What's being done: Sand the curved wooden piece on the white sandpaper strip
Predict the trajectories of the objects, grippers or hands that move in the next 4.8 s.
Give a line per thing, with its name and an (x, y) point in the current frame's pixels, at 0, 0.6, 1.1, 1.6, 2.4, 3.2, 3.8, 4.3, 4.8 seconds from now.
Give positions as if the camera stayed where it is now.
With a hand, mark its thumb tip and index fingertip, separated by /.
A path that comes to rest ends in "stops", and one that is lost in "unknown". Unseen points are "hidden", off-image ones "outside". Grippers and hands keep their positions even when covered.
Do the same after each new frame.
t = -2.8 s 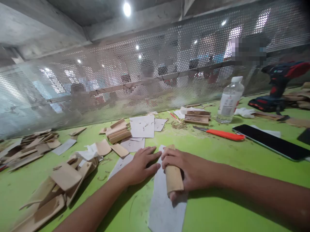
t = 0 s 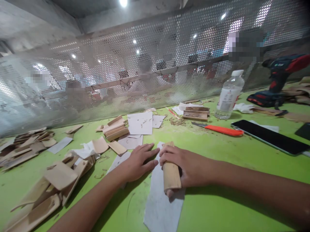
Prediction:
curved wooden piece: (171, 172) (170, 180) (170, 167) (171, 166) (173, 160) (171, 161) (170, 170) (165, 170) (165, 169)
white sandpaper strip: (164, 191) (164, 191) (164, 191) (164, 191) (164, 191) (171, 184) (176, 179) (172, 177) (171, 180)
left hand: (158, 162)/(160, 149) (157, 162)/(160, 151) (157, 163)/(160, 150) (158, 164)/(160, 151) (158, 165)/(160, 151) (156, 161)/(157, 147) (158, 163)/(154, 146) stops
right hand: (170, 198)/(161, 169) (172, 206)/(160, 174) (169, 200)/(161, 169) (170, 200)/(161, 169) (170, 194)/(164, 166) (169, 195)/(161, 166) (169, 202)/(158, 170) (178, 213)/(155, 150) (173, 202)/(156, 159)

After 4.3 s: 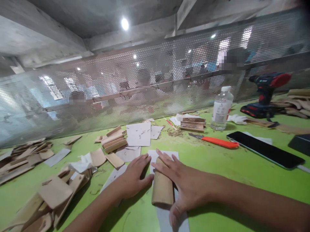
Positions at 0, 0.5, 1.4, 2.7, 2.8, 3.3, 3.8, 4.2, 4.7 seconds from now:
curved wooden piece: (163, 185) (163, 184) (170, 177) (172, 176) (172, 188) (171, 174) (173, 168) (173, 188) (173, 172)
right hand: outside/(153, 163) (170, 223)/(154, 173) (174, 209)/(165, 184) (175, 216)/(160, 172) (179, 224)/(158, 174) (171, 207)/(161, 165) (171, 199)/(163, 164) (175, 211)/(159, 167) (170, 199)/(162, 163)

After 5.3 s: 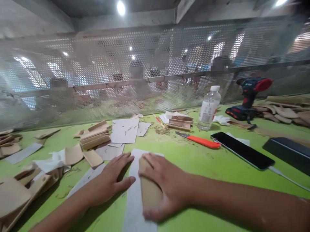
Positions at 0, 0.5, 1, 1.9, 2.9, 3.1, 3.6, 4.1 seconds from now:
curved wooden piece: (151, 187) (151, 176) (152, 170) (152, 171) (150, 181) stops
right hand: (149, 216)/(139, 168) (147, 212)/(140, 166) (147, 206)/(142, 164) (147, 206)/(142, 165) (147, 215)/(138, 169) unknown

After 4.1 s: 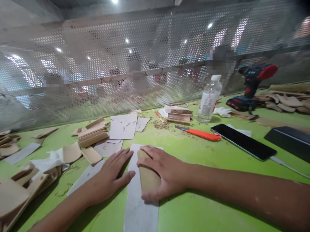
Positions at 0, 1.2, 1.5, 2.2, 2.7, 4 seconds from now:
curved wooden piece: (149, 174) (150, 174) (150, 168) (149, 180) stops
right hand: (147, 209)/(137, 164) (146, 203)/(139, 162) (144, 193)/(140, 157) (149, 216)/(136, 168) (149, 216)/(136, 168) (146, 215)/(137, 166)

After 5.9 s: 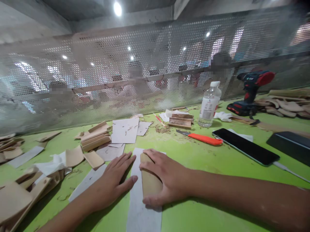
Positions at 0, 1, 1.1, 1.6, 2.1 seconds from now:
curved wooden piece: (151, 179) (153, 183) (152, 184) (152, 191) (152, 177)
right hand: (146, 211)/(140, 166) (147, 213)/(138, 173) (148, 216)/(138, 175) (147, 219)/(138, 177) (145, 209)/(139, 171)

